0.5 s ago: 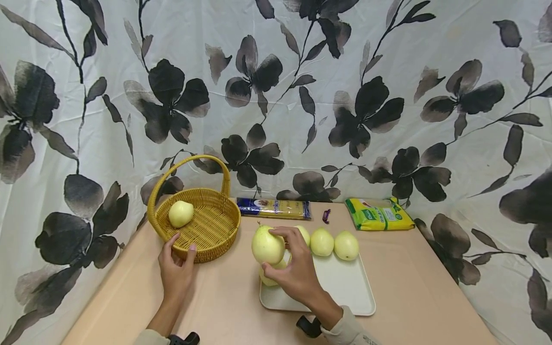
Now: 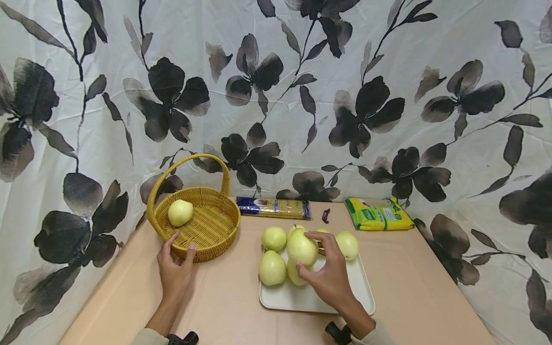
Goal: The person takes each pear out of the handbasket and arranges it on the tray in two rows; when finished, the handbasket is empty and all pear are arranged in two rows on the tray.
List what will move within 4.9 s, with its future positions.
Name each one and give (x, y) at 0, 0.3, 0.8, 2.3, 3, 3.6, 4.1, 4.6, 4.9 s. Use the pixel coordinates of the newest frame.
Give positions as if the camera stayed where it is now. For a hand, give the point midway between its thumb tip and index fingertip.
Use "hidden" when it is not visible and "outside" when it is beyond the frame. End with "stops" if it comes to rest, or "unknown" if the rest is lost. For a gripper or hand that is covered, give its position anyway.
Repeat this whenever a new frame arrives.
pale yellow-green pear: (302, 248) (320, 255) (329, 264) stops
right hand: (299, 251) (318, 254) (326, 265) (306, 243) (260, 227) (213, 218) (189, 213) (180, 207) (179, 207)

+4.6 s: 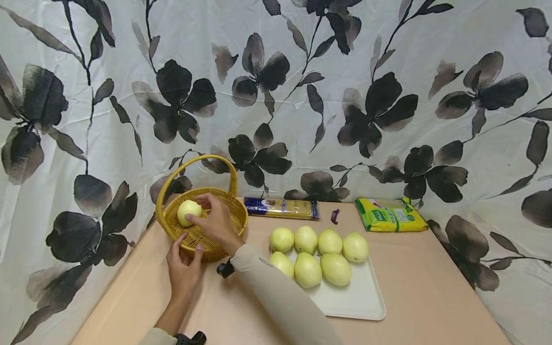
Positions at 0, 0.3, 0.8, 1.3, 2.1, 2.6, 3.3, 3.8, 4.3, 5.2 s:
pale yellow-green pear: (189, 213) (190, 214) (190, 213) (191, 215) (199, 220) (198, 212) (203, 214) (216, 218) (235, 223) (278, 236)
right hand: (187, 208) (187, 208) (186, 211) (190, 209) (190, 216) (188, 210) (193, 211) (208, 215) (229, 222) (274, 233)

